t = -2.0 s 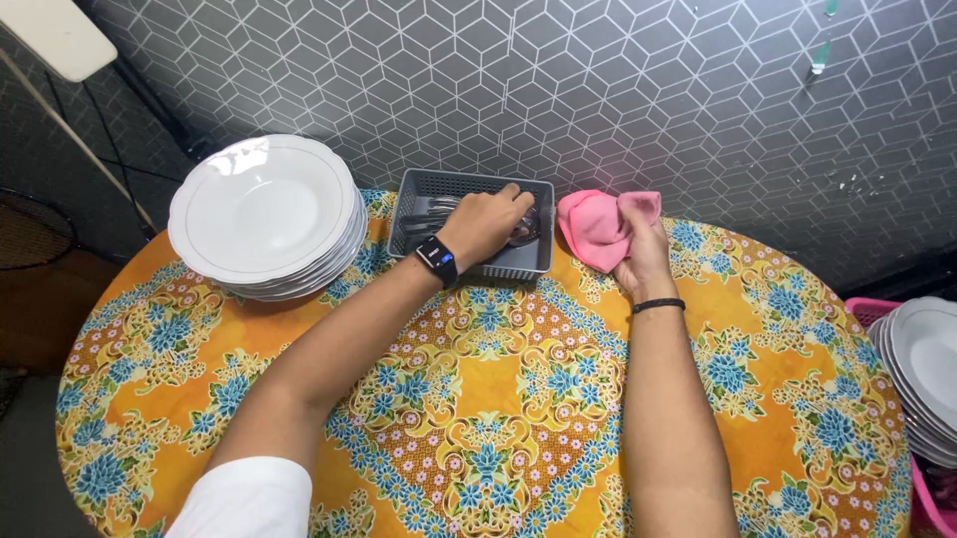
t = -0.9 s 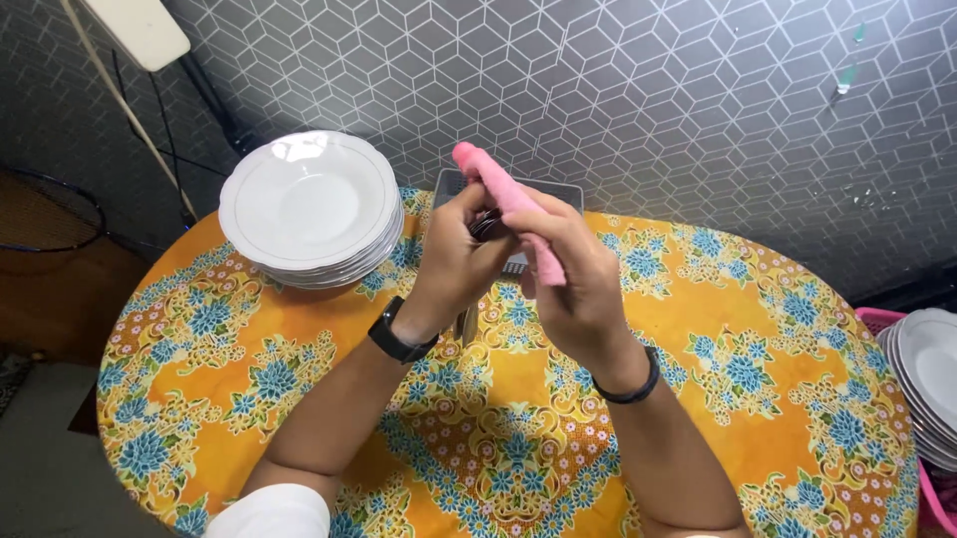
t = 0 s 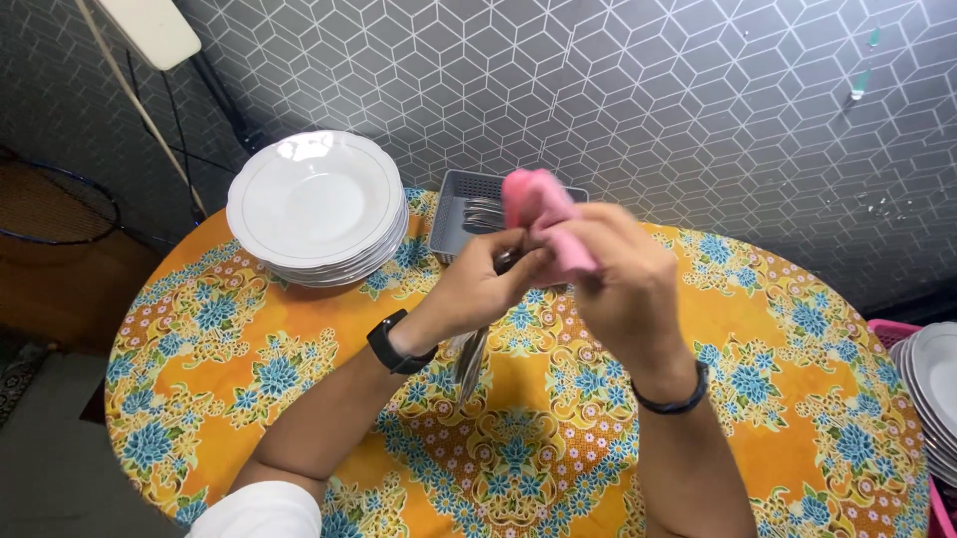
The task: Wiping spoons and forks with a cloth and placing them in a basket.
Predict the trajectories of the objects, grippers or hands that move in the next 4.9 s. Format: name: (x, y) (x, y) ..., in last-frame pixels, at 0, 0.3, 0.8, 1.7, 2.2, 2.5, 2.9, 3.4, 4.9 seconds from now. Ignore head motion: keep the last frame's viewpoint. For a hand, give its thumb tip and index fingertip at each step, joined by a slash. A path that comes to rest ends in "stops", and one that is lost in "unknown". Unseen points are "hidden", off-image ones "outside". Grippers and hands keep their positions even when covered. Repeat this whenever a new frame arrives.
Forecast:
pink cloth: (544, 218) (619, 187) (573, 206) (597, 192) (612, 194) (607, 199) (600, 217) (607, 204) (576, 217)
bunch of metal spoons: (478, 321) (478, 317) (473, 312) (473, 314) (478, 310) (480, 316) (478, 317) (477, 315) (489, 281)
metal spoon: hidden (556, 220) (541, 253) (550, 246) (559, 243) (556, 243) (548, 247) (549, 241) (545, 226)
left hand: (546, 258)/(553, 263) (536, 247)/(551, 265) (539, 262)/(540, 272) (543, 265)/(549, 267) (549, 262)/(559, 265) (547, 263)/(563, 263) (543, 263)/(560, 259) (542, 261)/(558, 258) (541, 250)/(512, 259)
right hand: (554, 244)/(547, 227) (675, 211)/(658, 205) (574, 217)/(565, 203) (588, 223)/(571, 201) (609, 208)/(596, 186) (597, 211)/(587, 197) (596, 227)/(581, 209) (598, 215)/(582, 195) (615, 223)/(602, 212)

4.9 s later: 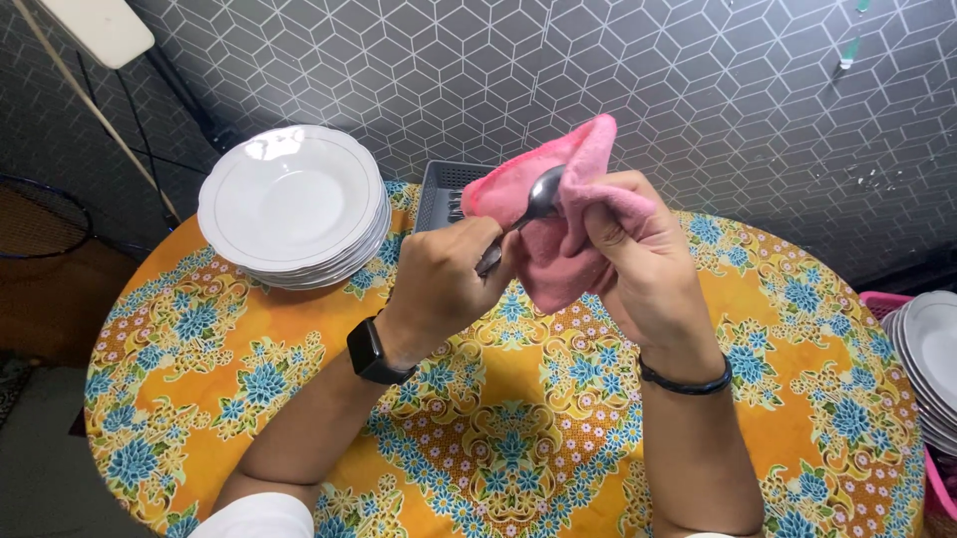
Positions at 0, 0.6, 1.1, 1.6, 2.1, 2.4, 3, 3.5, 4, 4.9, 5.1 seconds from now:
pink cloth: (556, 206) (557, 206) (590, 183) (610, 182) (565, 179) (607, 182) (583, 180) (591, 192) (592, 193) (579, 193) (580, 205)
bunch of metal spoons: (471, 276) (476, 284) (475, 284) (480, 287) (479, 280) (486, 293) (483, 295) (479, 293) (475, 290) (466, 289) (459, 283)
metal spoon: (525, 217) (536, 230) (547, 232) (555, 240) (530, 235) (556, 249) (543, 258) (551, 255) (549, 256) (542, 260) (547, 249)
left hand: (523, 242)/(493, 252) (532, 255)/(515, 252) (534, 252)/(511, 259) (543, 262)/(515, 270) (533, 251)/(516, 252) (553, 274)/(526, 272) (546, 274)/(526, 275) (537, 277)/(532, 276) (529, 275)/(527, 276) (536, 276)/(515, 282) (531, 270)/(516, 273)
right hand: (597, 210)/(583, 199) (577, 194)/(567, 187) (590, 182)/(581, 162) (601, 196)/(601, 197) (587, 209)/(574, 204) (612, 194)/(619, 195) (553, 204)/(568, 205) (580, 189)/(593, 203) (583, 196)/(595, 209) (577, 192)/(588, 206) (598, 183)/(589, 203)

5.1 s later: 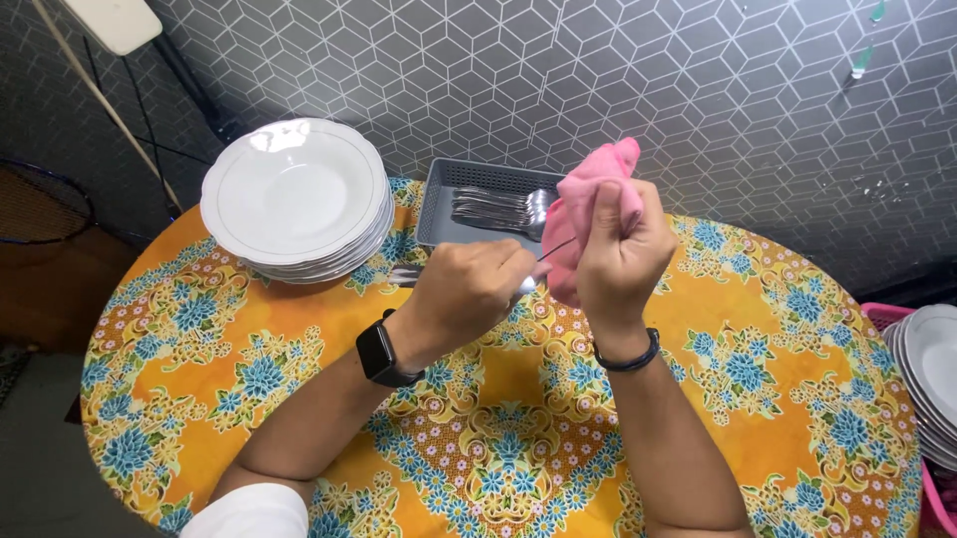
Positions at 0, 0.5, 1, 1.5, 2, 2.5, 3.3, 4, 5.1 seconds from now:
pink cloth: (589, 206) (589, 200) (601, 203) (603, 194) (577, 167) (564, 212) (628, 176) (612, 193) (581, 177)
bunch of metal spoons: (467, 281) (467, 279) (474, 286) (478, 285) (476, 271) (463, 276) (469, 269) (466, 257) (480, 276)
metal spoon: (555, 250) (544, 253) (552, 257) (553, 260) (529, 232) (534, 246) (550, 228) (542, 212) (547, 227)
left hand: (538, 269)/(523, 272) (539, 272)/(519, 271) (537, 277)/(529, 275) (548, 282)/(526, 283) (535, 247)/(513, 249) (527, 269)/(497, 272) (522, 256)/(508, 253) (512, 236)/(509, 235) (536, 250)/(523, 252)
right hand: (607, 185)/(597, 205) (585, 213)/(605, 220) (600, 211)/(606, 222) (593, 198)/(596, 217) (563, 203)/(559, 199) (611, 221)/(606, 208) (670, 159)/(663, 140) (662, 162)/(643, 142) (589, 179)/(596, 173)

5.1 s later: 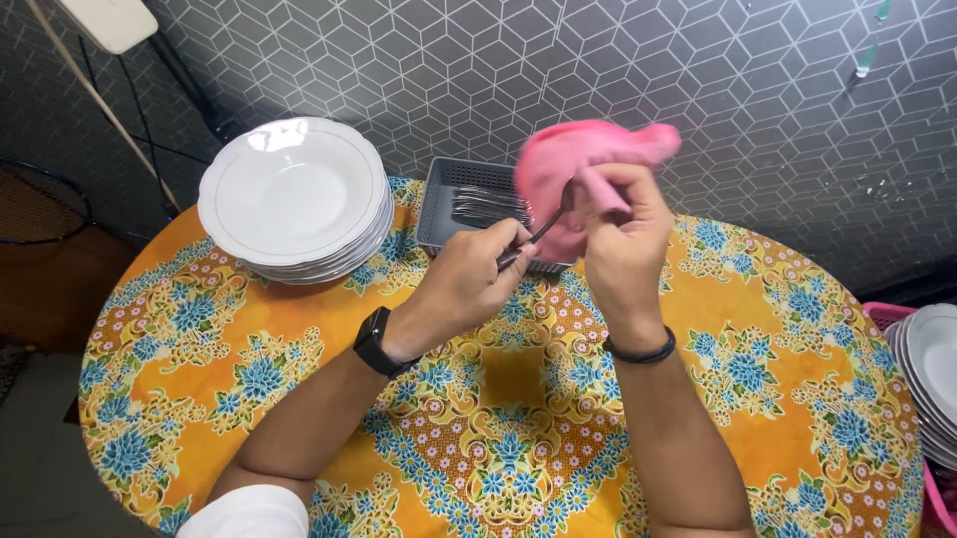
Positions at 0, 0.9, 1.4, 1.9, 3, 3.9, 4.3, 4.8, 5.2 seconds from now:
pink cloth: (580, 176) (522, 233) (493, 281) (467, 288) (633, 216) stops
bunch of metal spoons: (478, 276) (426, 237) (407, 239) (428, 238) (438, 203) (466, 195) (468, 196) (464, 196) (466, 182)
metal spoon: (546, 227) (544, 233) (477, 225) (455, 195) (519, 199) (529, 195) (530, 196) (529, 194) hidden
left hand: (535, 250)/(522, 252) (502, 201)/(482, 192) (479, 196)/(463, 208) (469, 172)/(437, 119) (509, 199)/(527, 185) (526, 222)/(546, 207) (534, 241)/(545, 211) (529, 215)/(541, 212) (529, 204)/(530, 201)
right hand: (588, 179)/(595, 173) (551, 227)/(540, 212) (503, 281)/(494, 286) (464, 300)/(470, 298) (664, 205)/(661, 190) (662, 205)/(661, 190) (661, 204)/(660, 191) (663, 203)/(663, 187) (665, 192)/(665, 187)

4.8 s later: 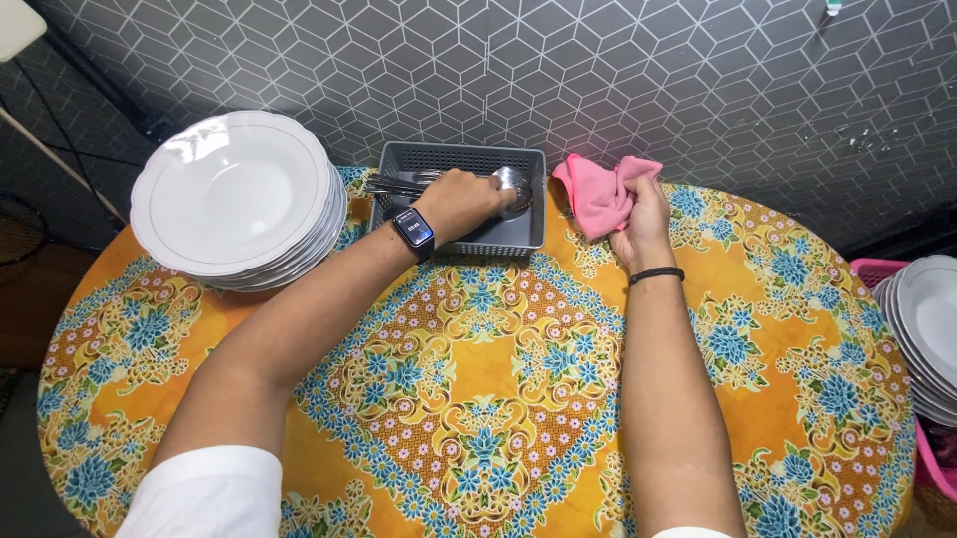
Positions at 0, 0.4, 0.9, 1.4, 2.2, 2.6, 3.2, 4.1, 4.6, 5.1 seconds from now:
pink cloth: (601, 193) (601, 195) (594, 153) (502, 173) (537, 167) (559, 161) (503, 164) (507, 167) (523, 173) (566, 140)
bunch of metal spoons: (423, 188) (423, 174) (417, 182) (426, 272) (450, 293) (461, 291) (455, 295) stops
left hand: (492, 203)/(505, 199) (490, 192)/(492, 188) (526, 213)/(523, 206) (409, 173)/(497, 211) (493, 199)/(520, 199) (512, 211)/(514, 220) (503, 206)/(504, 228) (496, 208)/(500, 229) (500, 211)/(499, 232) (505, 209)/(504, 233)
right hand: (629, 179)/(628, 162) (629, 168)/(629, 162) (612, 137)/(612, 134) (449, 232)/(478, 202) (508, 197)/(523, 186) (538, 177)/(552, 175) (508, 186)/(497, 181) (513, 186)/(501, 175) (538, 196)/(512, 176) (562, 172)/(542, 149)

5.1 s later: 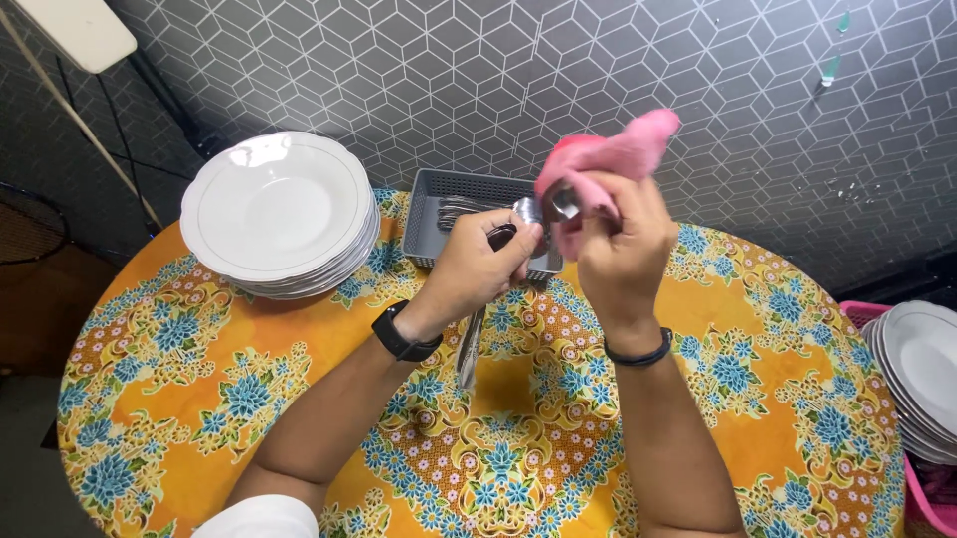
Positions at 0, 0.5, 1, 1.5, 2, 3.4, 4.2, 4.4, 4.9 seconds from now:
pink cloth: (601, 169) (601, 171) (576, 207) (590, 208) (605, 175) (619, 222) (640, 225) (624, 214) (623, 215)
bunch of metal spoons: (478, 306) (479, 304) (494, 269) (489, 273) (497, 273) (481, 301) (494, 304) stops
metal spoon: (550, 214) (552, 215) (561, 219) (567, 218) (556, 231) (577, 258) (596, 263) (561, 263) (565, 261)
left hand: (537, 229)/(533, 251) (539, 234)/(532, 252) (545, 244)/(534, 238) (546, 244)/(544, 238) (550, 254)/(530, 256) (550, 281)/(548, 274) (566, 288)/(568, 272) (556, 281)/(558, 265) (552, 288)/(552, 268)
right hand: (595, 198)/(579, 176) (588, 188)/(581, 175) (609, 179)/(606, 163) (625, 172)/(618, 158) (590, 194)/(577, 198) (661, 194)/(644, 190) (699, 225)/(672, 210) (607, 232)/(603, 230) (631, 220)/(608, 219)

